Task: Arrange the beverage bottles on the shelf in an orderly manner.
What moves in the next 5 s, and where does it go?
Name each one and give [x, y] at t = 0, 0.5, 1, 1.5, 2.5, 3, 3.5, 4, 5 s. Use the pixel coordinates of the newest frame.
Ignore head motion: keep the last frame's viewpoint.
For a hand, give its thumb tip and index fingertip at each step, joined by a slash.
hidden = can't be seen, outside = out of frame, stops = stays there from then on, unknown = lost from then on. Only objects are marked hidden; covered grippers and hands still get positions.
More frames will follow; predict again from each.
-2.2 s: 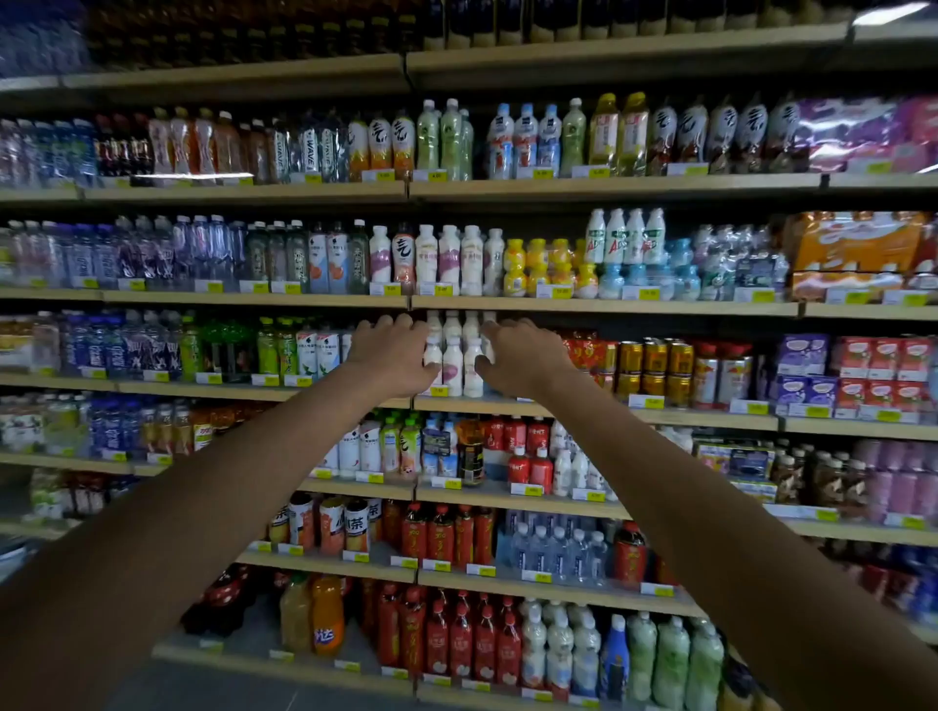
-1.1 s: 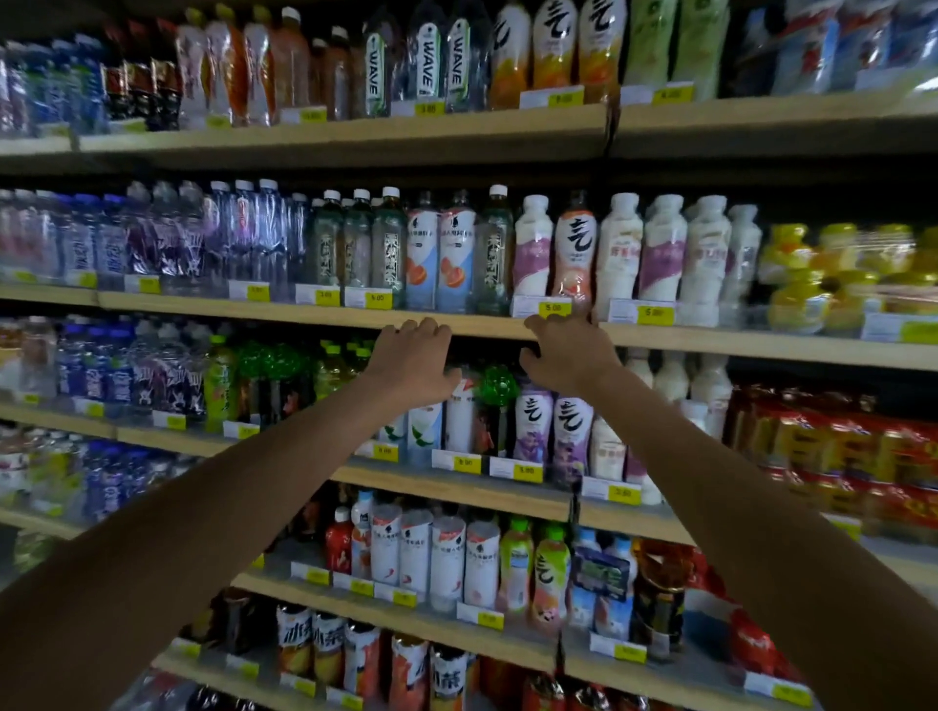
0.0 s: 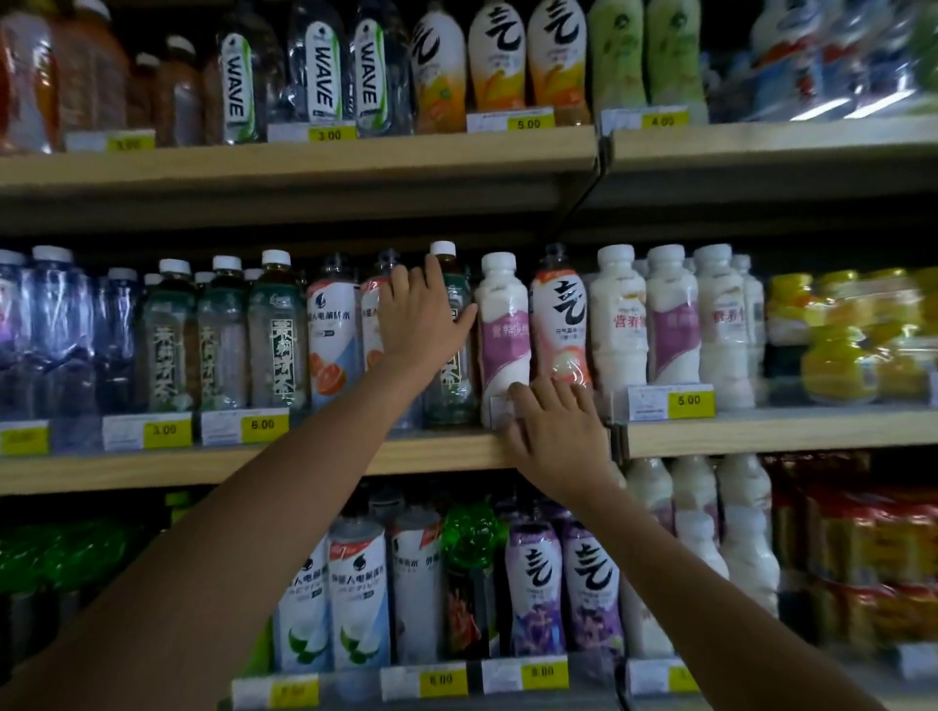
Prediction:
jasmine tea bottle with dark green label and white cap: [450, 337] [450, 331] [458, 334] [220, 342] outside [56, 327] [110, 345] stops
left hand: [473, 299]/[427, 251] [475, 297]/[423, 251] [491, 331]/[439, 266] [249, 320]/[165, 253] outside [50, 306]/outside [101, 315]/[47, 272] [105, 318]/[61, 284] [75, 363]/[62, 316]
right hand: [513, 418]/[521, 406] [509, 416]/[521, 403] [505, 431]/[512, 401] [352, 450]/[369, 455] [112, 457]/[129, 454] [80, 464]/[124, 459] [84, 463]/[123, 458] [102, 468]/[125, 461] [114, 474]/[137, 457]

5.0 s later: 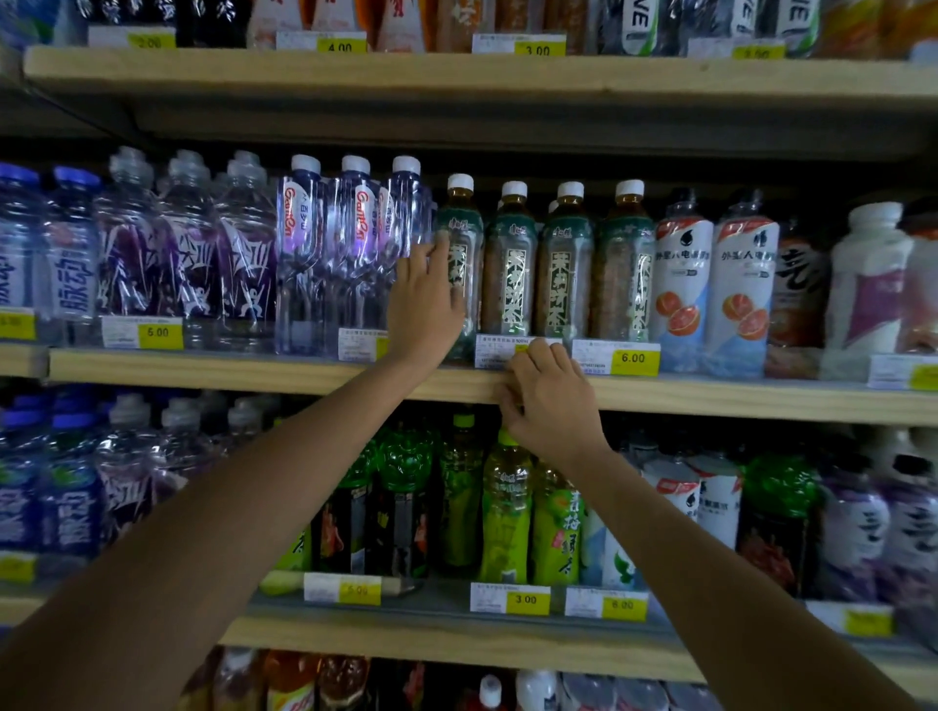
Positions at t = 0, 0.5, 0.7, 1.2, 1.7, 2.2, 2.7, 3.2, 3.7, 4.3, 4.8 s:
white milk drink bottle with purple label: [868, 290] [868, 290] [868, 290] [868, 290] [868, 290] [861, 294] [865, 289] [911, 287] outside outside outside
left hand: [453, 280]/[442, 231] [601, 361]/[586, 324] [705, 395]/[689, 341] [858, 396]/[818, 336] [859, 390]/[807, 346] [855, 379]/[816, 348] [856, 379]/[815, 348] [848, 388]/[813, 342] [867, 374]/[815, 330] outside outside
right hand: [505, 391]/[521, 378] [676, 423]/[678, 395] [780, 431]/[783, 402] [910, 425]/[905, 401] outside [871, 267]/[911, 220] [869, 273]/[912, 236] [915, 276]/outside outside outside outside

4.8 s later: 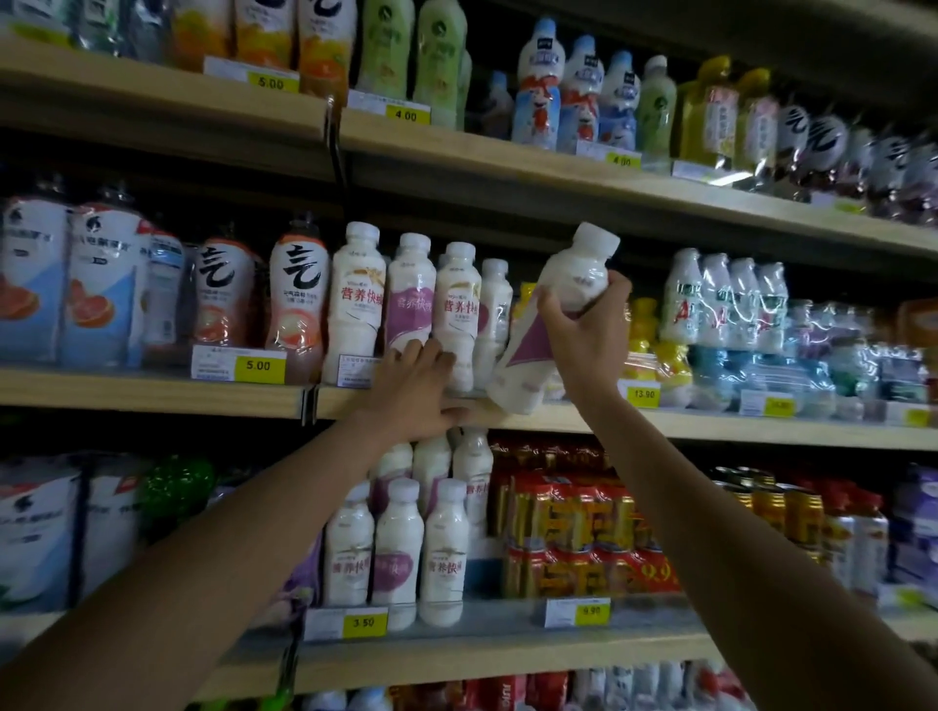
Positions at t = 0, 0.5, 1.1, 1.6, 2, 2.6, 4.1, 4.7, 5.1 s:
white milk drink bottle with purple label: [553, 318] [553, 286] [521, 314] [503, 315] [506, 317] [502, 322] [508, 324] hidden hidden
left hand: [472, 409]/[449, 353] [473, 407]/[454, 346] [472, 404]/[451, 350] [472, 405]/[450, 351] [470, 406]/[451, 354] [470, 406]/[449, 355] [369, 581]/[372, 513] outside/[45, 655] outside
right hand: [542, 290]/[591, 273] [535, 274]/[585, 250] [502, 298]/[546, 271] [480, 298]/[526, 269] [496, 309]/[525, 290] [493, 321]/[519, 306] [436, 543]/[441, 502] [178, 657]/[199, 611] outside

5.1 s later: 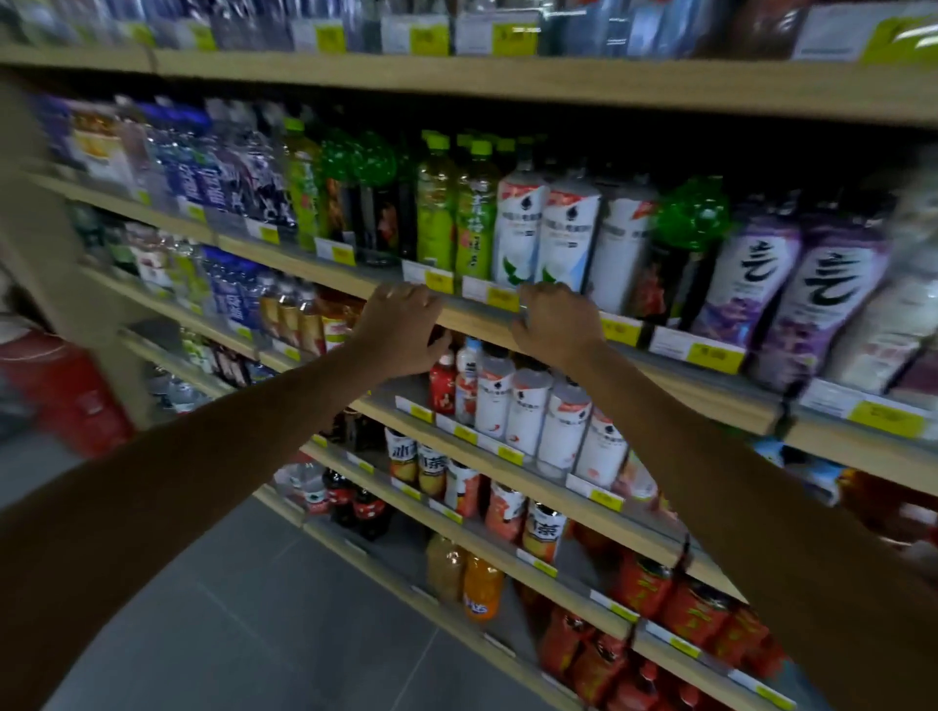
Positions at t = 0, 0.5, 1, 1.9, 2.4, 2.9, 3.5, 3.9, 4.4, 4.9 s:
green plum tea bottle with lime cap: [303, 183] [303, 183] [303, 183] [289, 181] [291, 168] [379, 182] [396, 200] stops
left hand: [446, 332]/[435, 294] [290, 265]/[283, 239] [300, 215]/[276, 183] [306, 200]/[281, 170] [311, 189]/[282, 154] [390, 204]/[370, 170] [402, 219]/[383, 193] [403, 216]/[383, 193] [391, 216]/[381, 191] [390, 217]/[381, 193]
right hand: [515, 308]/[523, 289] [353, 279]/[361, 260] [350, 281]/[351, 273] [352, 280]/[349, 273] [372, 286]/[377, 277] [418, 296]/[417, 291] stops

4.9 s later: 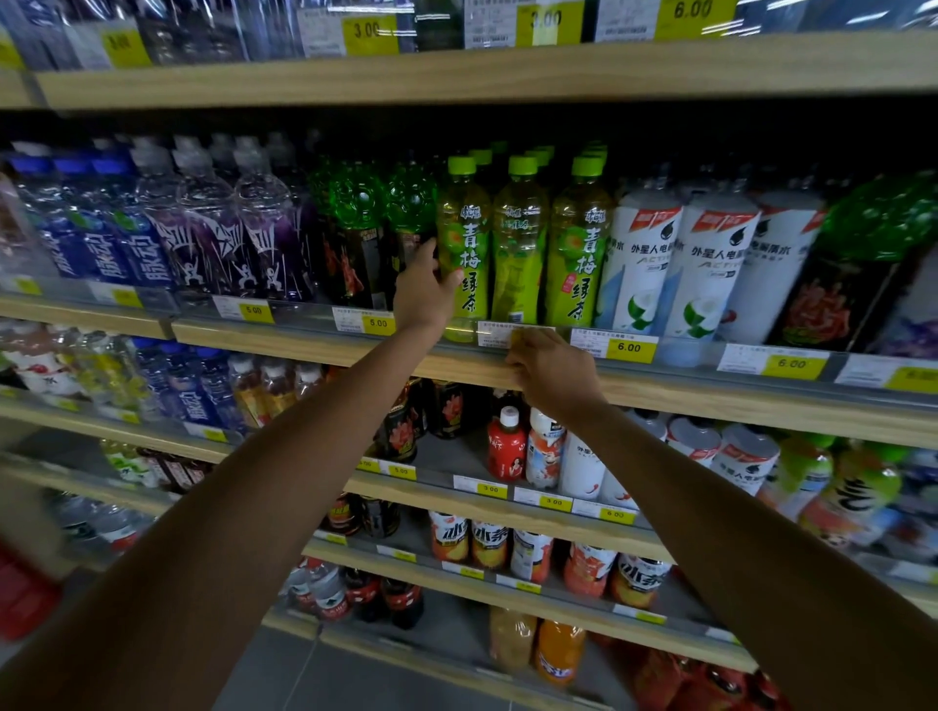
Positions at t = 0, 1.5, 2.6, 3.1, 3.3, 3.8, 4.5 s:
round-topped green bottle with black label: [847, 267] [873, 269] outside [669, 272] [481, 283] [307, 222] [288, 231]
left hand: [460, 268]/[434, 238] [707, 395]/[684, 330] [706, 388]/[694, 331] [484, 356]/[465, 306] [361, 344]/[340, 289] [282, 350]/[274, 294] [282, 345]/[272, 289]
right hand: [517, 363]/[510, 357] [868, 237]/outside [898, 266]/outside [637, 224]/[741, 138] [449, 247]/[530, 174] [273, 200]/[355, 140] [255, 219]/[322, 164]

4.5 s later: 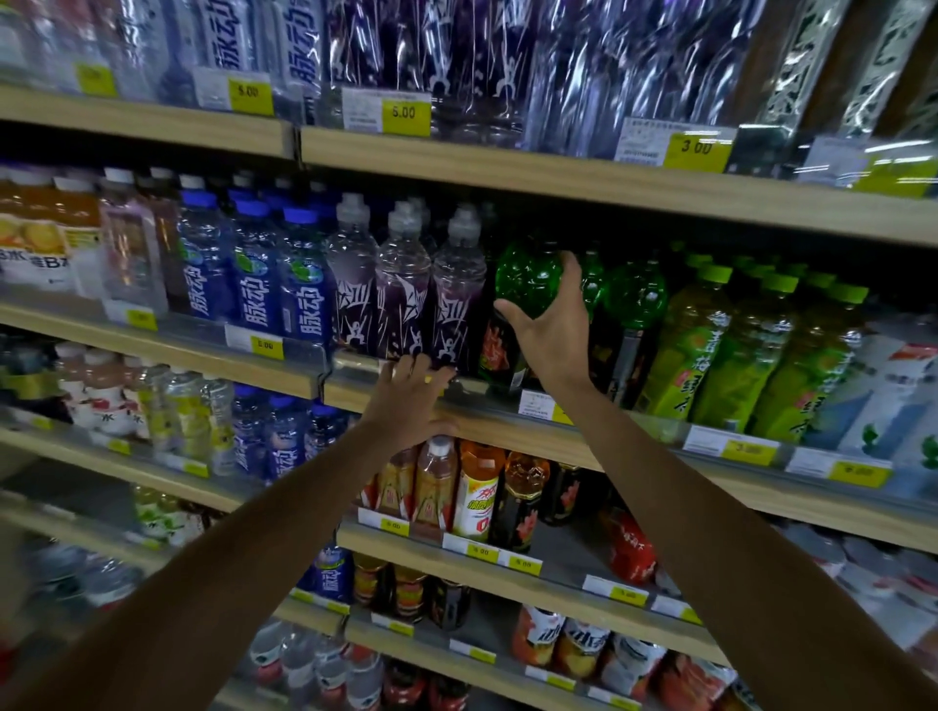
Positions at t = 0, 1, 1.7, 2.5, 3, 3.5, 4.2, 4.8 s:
left hand: [459, 422]/[448, 359] [457, 424]/[448, 362] [457, 425]/[446, 360] [509, 480]/[484, 413] [784, 678]/[735, 592] outside outside outside
right hand: [494, 297]/[567, 251] [496, 295]/[541, 266] [511, 355]/[527, 337] [595, 482]/[599, 448] [923, 694]/[919, 647] outside outside outside

